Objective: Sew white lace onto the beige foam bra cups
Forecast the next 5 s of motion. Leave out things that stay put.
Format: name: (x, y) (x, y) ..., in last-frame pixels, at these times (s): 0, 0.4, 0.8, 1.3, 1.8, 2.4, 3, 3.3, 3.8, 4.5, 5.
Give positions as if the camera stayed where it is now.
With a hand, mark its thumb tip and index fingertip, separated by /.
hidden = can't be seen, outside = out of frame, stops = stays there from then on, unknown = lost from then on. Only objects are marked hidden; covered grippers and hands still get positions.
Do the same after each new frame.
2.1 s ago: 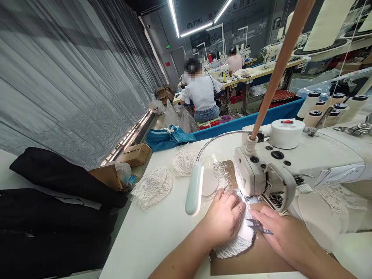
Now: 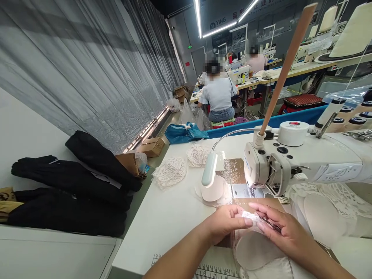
metal thread snips: (270, 223) (258, 213) (263, 222) (252, 214) (251, 212) (250, 210) (253, 215) (255, 217) (254, 220) (252, 213) (250, 206)
beige foam bra cup with white lace: (256, 250) (247, 237) (247, 241) (250, 243) (249, 240) (275, 250) stops
beige foam bra cup with white lace: (214, 189) (214, 189) (214, 189) (214, 189) (219, 199) (229, 226) (233, 240) (234, 245) (235, 247) (232, 239) (233, 234)
left hand: (256, 226)/(256, 222) (251, 218)/(253, 222) (254, 224)/(246, 230) (255, 223)/(250, 230) (222, 193)/(221, 181) (235, 216)/(238, 200) (246, 220)/(248, 218) (247, 225)/(247, 226) (244, 232)/(244, 227) (240, 222)/(240, 207) (242, 213)/(243, 214)
right hand: (257, 221)/(246, 206) (261, 213)/(250, 207) (254, 220)/(247, 222) (254, 211)/(252, 219) (272, 257)/(260, 258) (237, 209)/(246, 219) (254, 208)/(247, 204) (247, 219)/(248, 220) (243, 217)/(241, 215) (242, 215)/(249, 223) (249, 208)/(241, 203)

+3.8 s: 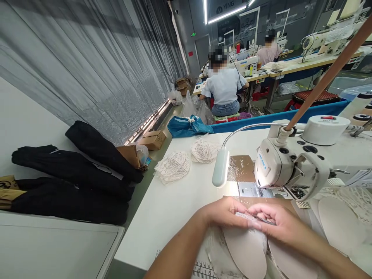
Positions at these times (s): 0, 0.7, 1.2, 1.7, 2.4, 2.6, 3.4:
metal thread snips: (264, 221) (263, 214) (261, 206) (253, 211) (258, 215) (260, 214) (255, 212)
beige foam bra cup with white lace: (245, 250) (242, 241) (243, 236) (246, 243) (250, 249) (251, 246) (250, 245)
left hand: (255, 234)/(253, 227) (250, 223)/(249, 207) (254, 215)/(252, 215) (259, 223)/(248, 224) (257, 227)/(255, 222) (251, 226)/(248, 220) (256, 221)/(246, 221)
right hand: (253, 218)/(249, 215) (252, 216)/(259, 224) (261, 209)/(250, 202) (256, 214)/(254, 218) (254, 217)/(250, 215) (255, 217)/(252, 218) (256, 215)/(254, 218)

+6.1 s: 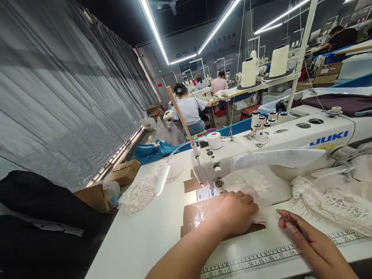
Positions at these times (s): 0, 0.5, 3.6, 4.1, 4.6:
metal thread snips: (297, 227) (280, 215) stops
beige foam bra cup with white lace: (250, 198) (212, 230) (202, 271) (205, 257) (204, 268)
left hand: (252, 220)/(254, 213) (216, 255)/(212, 259) outside/(207, 276) (185, 258)/(197, 256) outside/(202, 269)
right hand: (285, 225)/(277, 213) (249, 236)/(245, 224) unknown

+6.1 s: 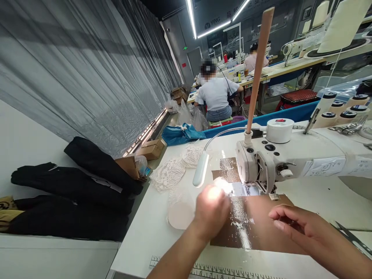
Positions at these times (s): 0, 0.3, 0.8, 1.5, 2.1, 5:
beige foam bra cup with white lace: (221, 191) (235, 199) (237, 204) (235, 196) (220, 210) (184, 204)
beige foam bra cup with white lace: (181, 214) (181, 214) (181, 214) (181, 214) (181, 214) outside
left hand: (224, 195)/(224, 206) (257, 217)/(256, 220) (249, 202)/(253, 201) (244, 196)/(249, 190) (221, 244)/(213, 198) outside/(237, 241)
right hand: (275, 222)/(270, 224) (263, 207)/(254, 213) (270, 209)/(251, 203) (269, 210)/(247, 199) (263, 209)/(253, 200) unknown

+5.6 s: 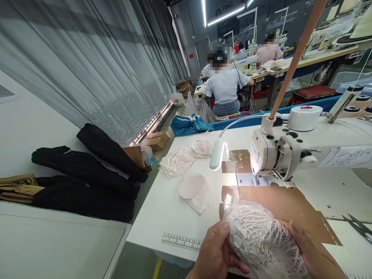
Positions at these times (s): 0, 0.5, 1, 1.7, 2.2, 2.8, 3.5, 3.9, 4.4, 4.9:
beige foam bra cup with white lace: (263, 239) (273, 235) (262, 256) (268, 250) (253, 210) (243, 185) (247, 183) (245, 182) (244, 187) (261, 218)
left hand: (228, 220)/(242, 229) (237, 250)/(237, 257) (266, 270)/(260, 256) (267, 243)/(262, 245) unknown
right hand: (280, 222)/(266, 227) (277, 225)/(274, 227) (264, 234)/(268, 250) (266, 230)/(275, 247) (282, 211)/(278, 215) (272, 197)/(260, 201) (281, 196)/(256, 184) (282, 198)/(257, 188) (274, 197)/(260, 193) (274, 201)/(260, 197)

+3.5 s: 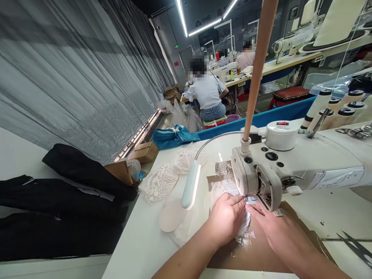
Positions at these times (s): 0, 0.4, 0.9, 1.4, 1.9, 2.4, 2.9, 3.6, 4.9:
beige foam bra cup with white lace: (234, 209) (232, 207) (232, 212) (252, 254) (251, 246) (239, 231) stops
right hand: (274, 219)/(246, 204) (274, 221)/(247, 208) (266, 221)/(251, 215) (267, 225)/(252, 220) (272, 224)/(254, 218) (269, 220)/(256, 219) (269, 225)/(257, 227) (276, 241)/(269, 250) (278, 240)/(266, 244)

